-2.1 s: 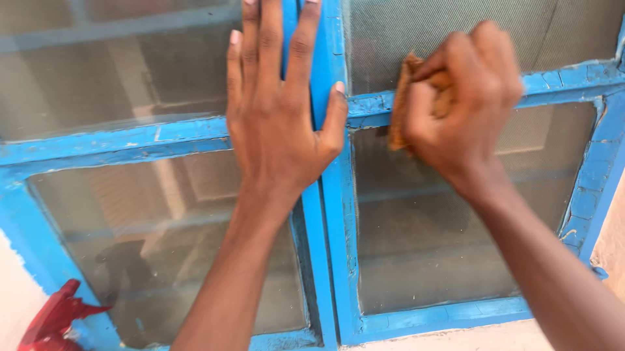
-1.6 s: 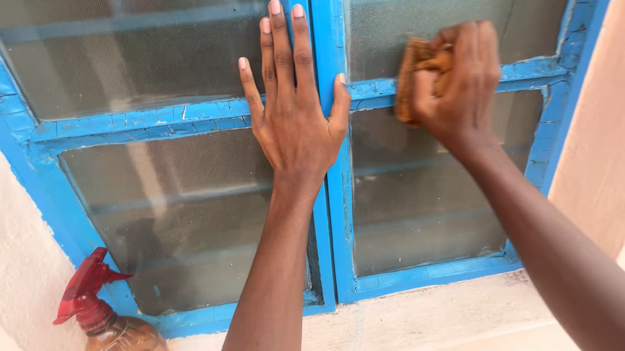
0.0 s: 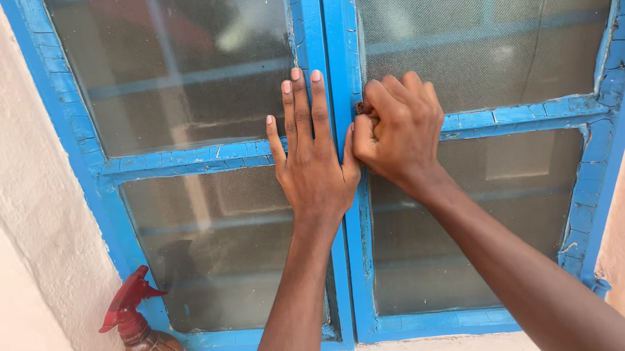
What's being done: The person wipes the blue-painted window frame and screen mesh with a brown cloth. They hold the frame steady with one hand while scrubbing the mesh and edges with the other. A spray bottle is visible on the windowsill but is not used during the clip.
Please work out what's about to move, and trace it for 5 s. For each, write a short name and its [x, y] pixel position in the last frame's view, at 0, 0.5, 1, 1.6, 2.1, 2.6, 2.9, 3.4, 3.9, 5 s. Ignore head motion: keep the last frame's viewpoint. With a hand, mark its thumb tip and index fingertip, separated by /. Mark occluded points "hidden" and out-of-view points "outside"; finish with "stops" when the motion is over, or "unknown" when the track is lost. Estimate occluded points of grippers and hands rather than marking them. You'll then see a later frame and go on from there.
brown cloth: [363, 108] [507, 113] [364, 133] [548, 106] [554, 122] [405, 161] [397, 229] [399, 224] [505, 253] [452, 293]
left hand: [352, 124]/[314, 78] [353, 126]/[313, 77] [354, 125]/[313, 77] [354, 128]/[310, 79] [358, 128]/[301, 87] [364, 137]/[303, 92] [364, 137]/[305, 93] [366, 142]/[310, 98] [379, 196]/[311, 162] [375, 257]/[325, 237]
right hand: [369, 115]/[376, 118] [541, 101]/[543, 112] [368, 134]/[376, 136] [589, 104]/[580, 105] [565, 133]/[579, 117] [406, 181]/[412, 149] [386, 262]/[372, 234] [408, 254]/[396, 225] [505, 268]/[512, 241] [456, 307]/[459, 284]

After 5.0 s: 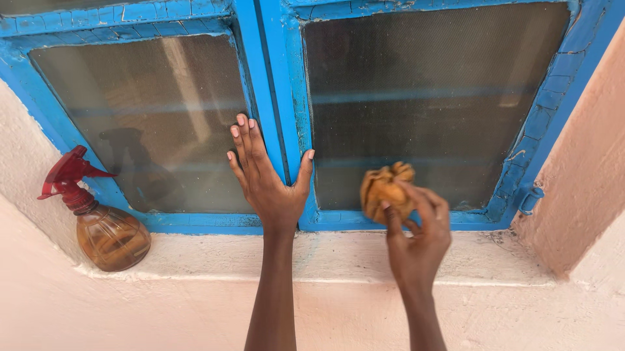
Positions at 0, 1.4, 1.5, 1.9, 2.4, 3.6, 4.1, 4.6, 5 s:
brown cloth: [387, 193] [435, 150] [409, 161] [392, 158] [354, 198] [328, 110] [346, 83] [329, 94] [312, 114]
left hand: [310, 152]/[251, 125] [302, 145]/[245, 122] [302, 146]/[247, 123] [301, 149]/[243, 126] [296, 155]/[239, 129] [287, 86]/[232, 46] [290, 88]/[236, 47] [288, 88]/[235, 47] [285, 90]/[231, 43]
right hand: [387, 206]/[396, 185] [422, 169]/[445, 145] [397, 176]/[412, 154] [386, 177]/[404, 151] [358, 207]/[364, 183] [316, 137]/[322, 127] [348, 100]/[336, 88] [342, 110]/[324, 99] [319, 140]/[303, 129]

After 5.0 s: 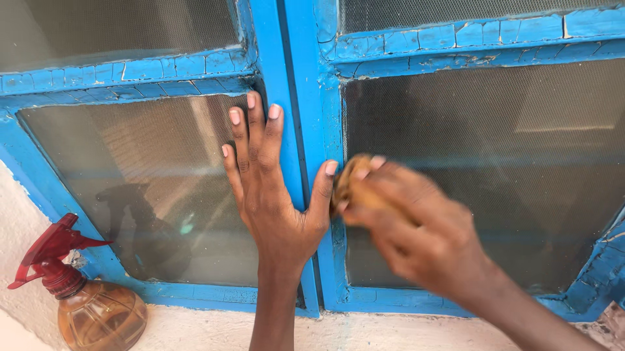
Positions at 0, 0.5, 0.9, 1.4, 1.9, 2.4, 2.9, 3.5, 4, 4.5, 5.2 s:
brown cloth: [363, 189] [389, 189] [440, 171] [433, 175] [485, 155] [502, 204] [450, 233] [451, 240] [439, 247] [377, 232] [367, 234]
left hand: [331, 162]/[272, 114] [345, 171]/[271, 116] [339, 171]/[271, 121] [335, 172]/[270, 124] [335, 173]/[270, 125] [336, 172]/[271, 122] [335, 174]/[271, 126] [336, 175]/[273, 127] stops
right hand: [371, 220]/[354, 210] [379, 216]/[379, 199] [420, 179]/[461, 160] [408, 183]/[448, 161] [472, 163]/[500, 137] [478, 211]/[518, 185] [437, 242]/[462, 215] [443, 251]/[468, 226] [436, 258]/[458, 230] [364, 255]/[379, 221] [366, 252]/[379, 217]

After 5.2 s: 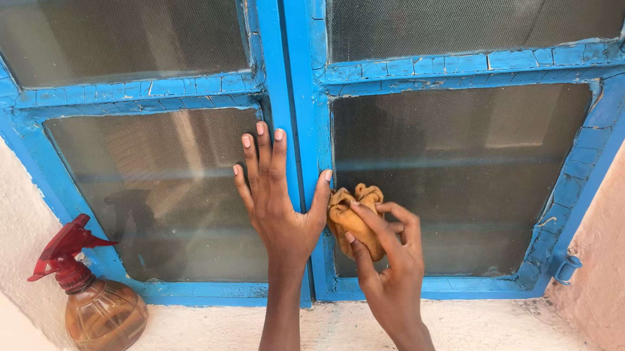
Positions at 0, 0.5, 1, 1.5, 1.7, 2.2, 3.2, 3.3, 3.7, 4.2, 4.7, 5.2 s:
brown cloth: [355, 220] [392, 179] [380, 181] [378, 170] [360, 217] [356, 219] [367, 164] [355, 207] [433, 189] [476, 192] [458, 175] [425, 184]
left hand: [327, 173]/[280, 134] [327, 175]/[282, 135] [329, 176]/[282, 138] [326, 177]/[280, 139] [325, 178]/[279, 139] [324, 178]/[277, 139] [324, 178]/[281, 140] [324, 179]/[279, 141] [321, 181]/[276, 143] [323, 181]/[279, 145] [330, 186]/[279, 147] [330, 187]/[279, 149]
right hand: [356, 236]/[365, 205] [387, 198]/[403, 167] [374, 202]/[382, 168] [370, 189]/[380, 149] [351, 232]/[352, 196] [344, 224]/[365, 189] [360, 172]/[376, 137] [346, 212]/[351, 177] [430, 187]/[448, 159] [460, 204]/[490, 168] [443, 192]/[487, 148] [415, 198]/[445, 165]

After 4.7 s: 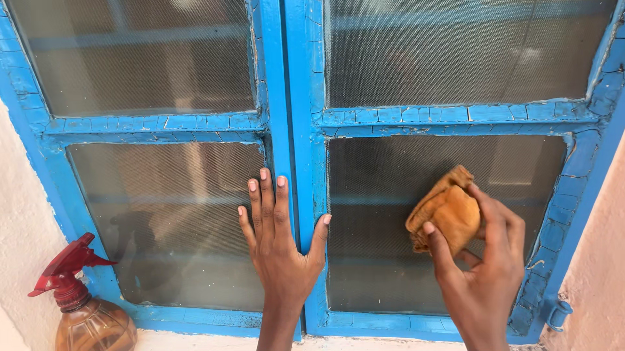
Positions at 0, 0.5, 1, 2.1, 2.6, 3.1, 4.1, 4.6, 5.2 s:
brown cloth: [445, 213] [415, 219] [403, 235] [409, 256] [418, 259] [396, 266] [342, 288] [369, 273] [393, 268]
right hand: [432, 228]/[471, 188] [406, 233]/[434, 202] [394, 245]/[420, 216] [396, 268]/[423, 244] [412, 266]/[435, 247] [391, 275]/[413, 252] [337, 306]/[349, 277] [363, 285]/[383, 262] [384, 275]/[408, 258]

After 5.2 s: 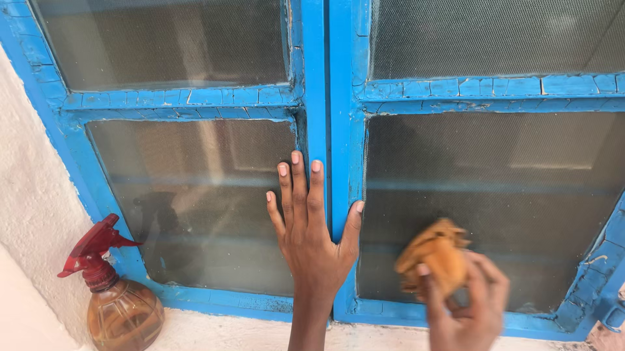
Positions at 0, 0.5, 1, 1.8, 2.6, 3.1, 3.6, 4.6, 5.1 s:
brown cloth: [434, 259] [491, 265] [445, 265] [523, 251] [395, 244] [465, 222] [453, 232] [376, 223] [389, 223]
left hand: [360, 205]/[315, 164] [361, 204]/[316, 165] [360, 203]/[316, 164] [361, 203]/[316, 165] [349, 205]/[304, 164] [346, 205]/[303, 165] [346, 205]/[303, 165] [343, 212]/[301, 174] [342, 210]/[299, 176]
right hand: [423, 267]/[451, 249] [474, 269]/[505, 251] [439, 277]/[471, 248] [512, 262]/[558, 246] [379, 266]/[391, 247] [438, 227]/[489, 209] [444, 241]/[478, 214] [373, 243]/[387, 213] [390, 236]/[407, 213]

